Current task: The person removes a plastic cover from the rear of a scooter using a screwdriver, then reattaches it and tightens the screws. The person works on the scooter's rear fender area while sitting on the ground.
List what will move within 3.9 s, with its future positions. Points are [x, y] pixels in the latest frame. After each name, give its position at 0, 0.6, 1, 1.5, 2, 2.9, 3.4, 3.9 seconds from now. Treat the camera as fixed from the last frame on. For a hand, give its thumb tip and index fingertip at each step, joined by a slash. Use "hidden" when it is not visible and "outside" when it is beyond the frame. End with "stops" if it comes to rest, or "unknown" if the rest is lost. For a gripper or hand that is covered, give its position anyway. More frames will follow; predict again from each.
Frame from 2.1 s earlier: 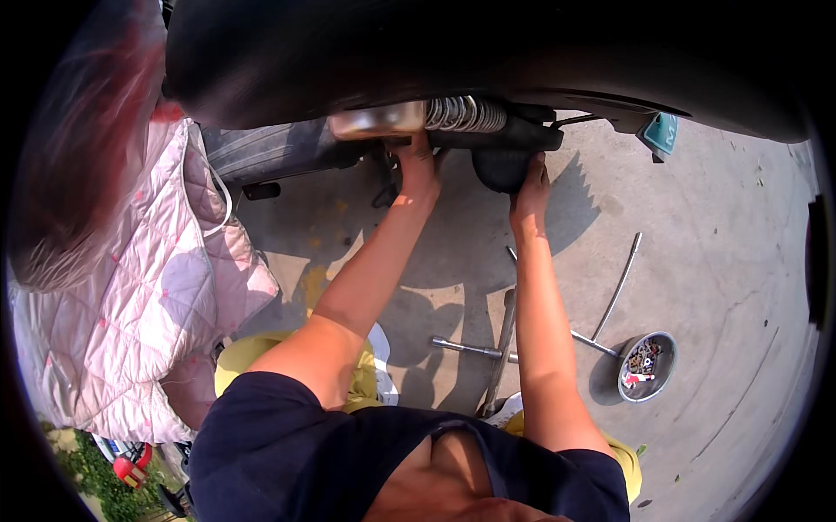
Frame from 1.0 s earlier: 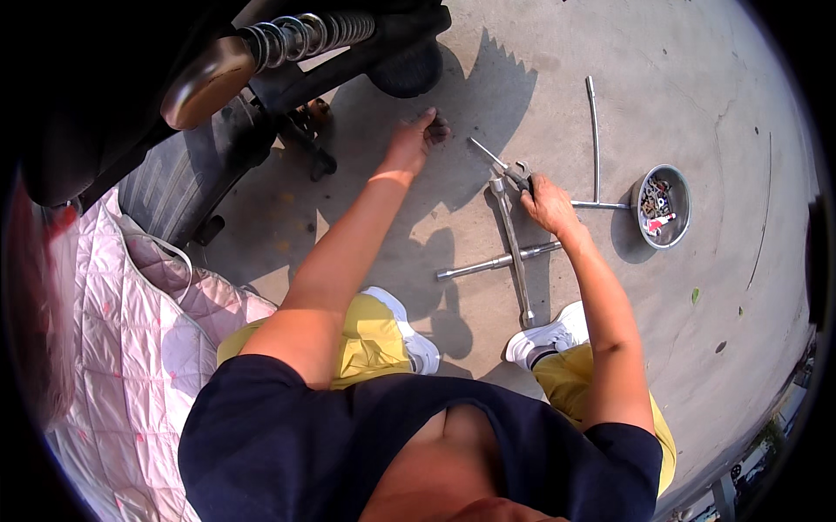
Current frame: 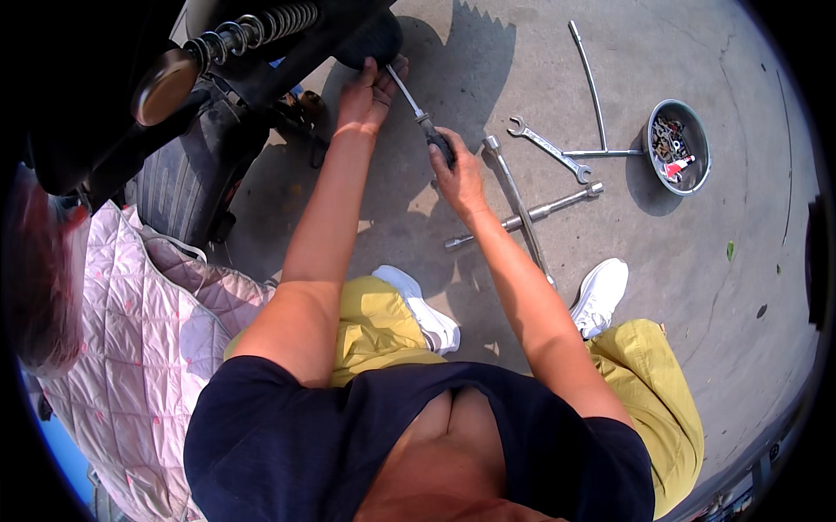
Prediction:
left hand: [367, 58]/[383, 55] [409, 81]/[420, 86] [414, 85]/[421, 93] [423, 99]/[425, 103] [421, 94]/[423, 100] [406, 78]/[406, 79] [364, 45]/[358, 34] [352, 43]/[357, 30]
right hand: [433, 150]/[438, 132] [451, 127]/[426, 140] [467, 148]/[450, 156] [459, 146]/[438, 151] [472, 144]/[451, 144] [460, 155]/[444, 156] [444, 160]/[437, 145] [459, 153]/[436, 162]

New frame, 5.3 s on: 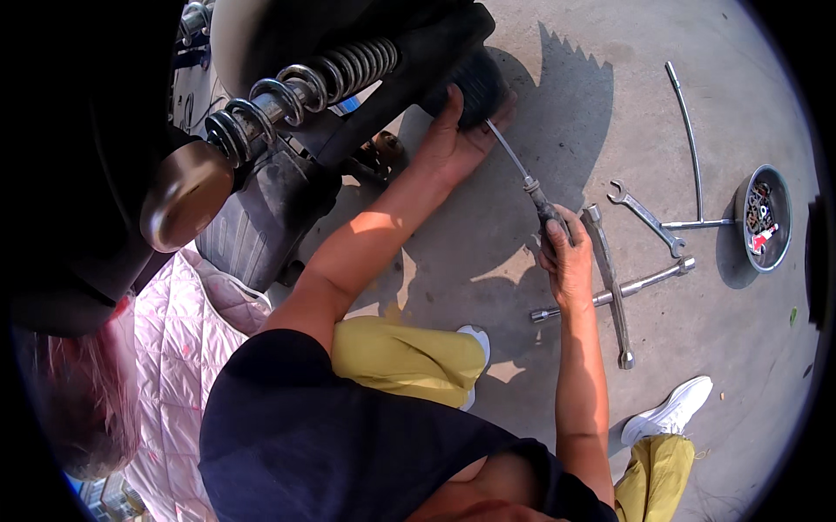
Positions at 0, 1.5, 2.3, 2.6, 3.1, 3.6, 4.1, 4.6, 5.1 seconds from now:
black plastic scooter cover: [425, 81] [415, 68] stops
left hand: [449, 93]/[481, 83] [437, 81]/[458, 84] [436, 80]/[465, 86] [437, 79]/[461, 85] [437, 78]/[459, 88] [442, 87]/[459, 94] [450, 97]/[467, 99] [443, 85]/[461, 92] [441, 83]/[463, 94]
right hand: [549, 227]/[548, 212] [561, 224]/[541, 215] [562, 227]/[566, 206] [570, 222]/[576, 201] [560, 228]/[559, 205] [576, 237]/[563, 221] [558, 237]/[560, 217] [549, 238]/[554, 217] [534, 247]/[550, 224]

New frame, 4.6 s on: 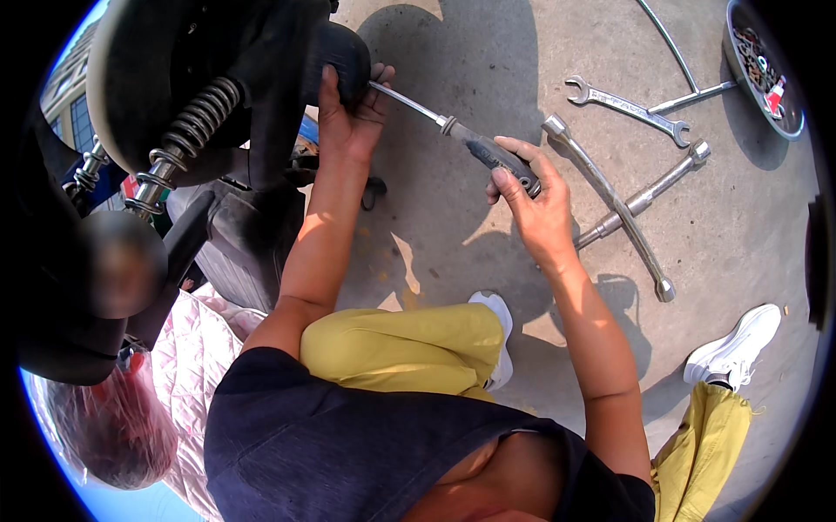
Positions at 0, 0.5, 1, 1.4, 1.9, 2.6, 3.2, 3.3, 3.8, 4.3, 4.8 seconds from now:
black-handled screwdriver: [458, 132] [452, 140] [454, 144] [455, 139] [463, 138] [461, 143] [469, 131] [471, 129] [467, 128] [467, 129] [476, 124]
left hand: [326, 71]/[359, 65] [324, 70]/[361, 66] [326, 71]/[363, 63] [329, 69]/[362, 63] [334, 64]/[367, 61] [327, 67]/[371, 64] [338, 70]/[382, 59] [338, 69]/[383, 58] [332, 70]/[378, 62] [330, 70]/[379, 58] [338, 65]/[376, 54]
right hand: [495, 173]/[497, 147] [484, 190]/[488, 157] [481, 193]/[491, 159] [485, 187]/[490, 153] [518, 145]/[489, 160] [496, 154]/[474, 163] [502, 126]/[481, 154] [504, 133]/[492, 139] [515, 140]/[496, 140] [512, 139]/[494, 155] [543, 130]/[521, 127]

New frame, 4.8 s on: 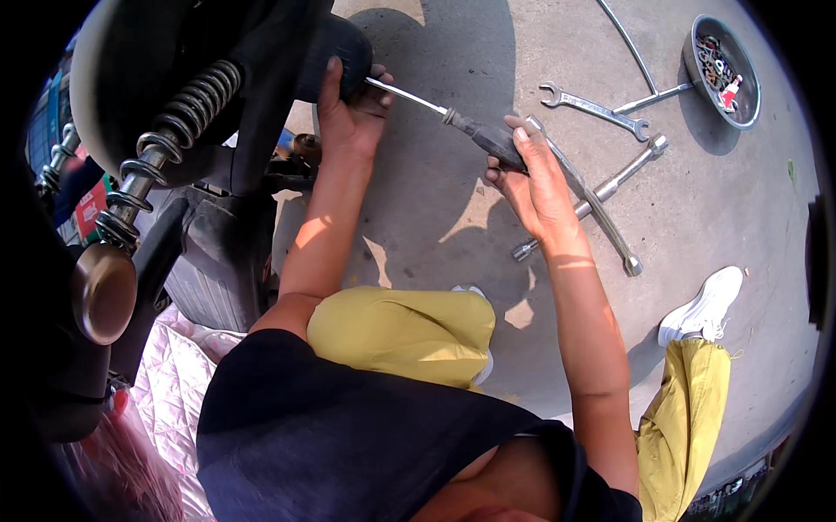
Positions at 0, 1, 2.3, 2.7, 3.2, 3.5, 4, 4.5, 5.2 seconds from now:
black-handled screwdriver: [464, 124] [440, 102] [442, 128] [443, 130] [462, 149] [469, 152] [483, 147] [586, 93] [693, 72]
black plastic scooter cover: [294, 72] [289, 95] [276, 80] [275, 75] [293, 83] [291, 84] [354, 79] [401, 86] hidden
left hand: [329, 63]/[362, 55] [364, 142]/[380, 149] [287, 65]/[313, 50] [289, 64]/[311, 52] [313, 79]/[321, 64] [309, 78]/[319, 62] [374, 93]/[371, 75] [408, 75]/[437, 71] unknown
right hand: [529, 130]/[503, 127] [474, 115]/[478, 102] [473, 149]/[479, 138] [465, 155]/[460, 141] [486, 171]/[481, 157] [492, 176]/[486, 165] [517, 172]/[496, 168] [595, 119]/[559, 119] [692, 103]/[683, 79]

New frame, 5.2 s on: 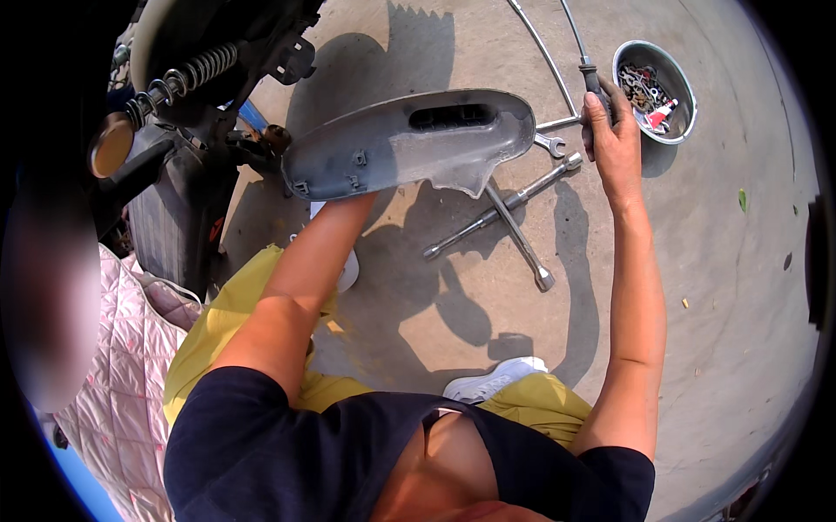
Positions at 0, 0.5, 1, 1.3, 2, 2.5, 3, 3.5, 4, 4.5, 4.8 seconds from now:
black-handled screwdriver: [590, 78] [533, 190] [529, 189] [527, 197] [525, 199] [526, 201] [532, 201] [530, 207] [528, 206] [534, 210] [539, 213]
right hand: [584, 102]/[585, 89] [552, 220]/[551, 190] [562, 232]/[551, 192] [561, 236]/[550, 198] [557, 234]/[551, 207] [556, 234]/[552, 213] [560, 233]/[556, 218] [557, 235]/[554, 216] [559, 232]/[547, 205] [560, 238]/[555, 222] [561, 235]/[553, 215]

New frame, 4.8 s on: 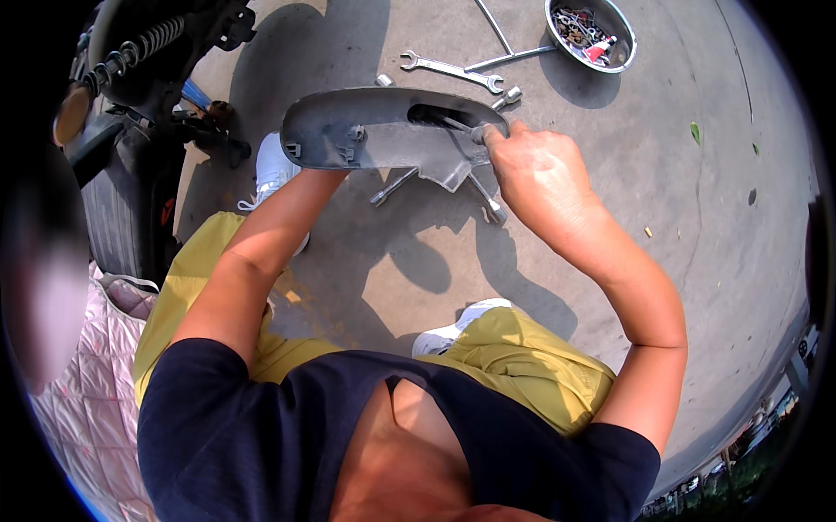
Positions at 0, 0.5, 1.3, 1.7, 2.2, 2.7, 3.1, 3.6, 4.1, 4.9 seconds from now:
black-handled screwdriver: [478, 133] [472, 132] [480, 146] [540, 132] [543, 166] [487, 175] [482, 153] [441, 51] [392, 42] [398, 50]
black plastic scooter cover: hidden hidden [344, 65] [410, 107] [432, 166] [378, 75] [337, 50] [259, 68] [241, 55] [232, 45]
right hand: [503, 151]/[493, 134] [503, 151]/[501, 136] [486, 161]/[491, 155] [563, 106]/[525, 126] [563, 157]/[531, 162] [493, 202]/[495, 177] [497, 184]/[495, 155] [449, 57]/[449, 72] [398, 42]/[386, 50] [403, 49]/[393, 55]

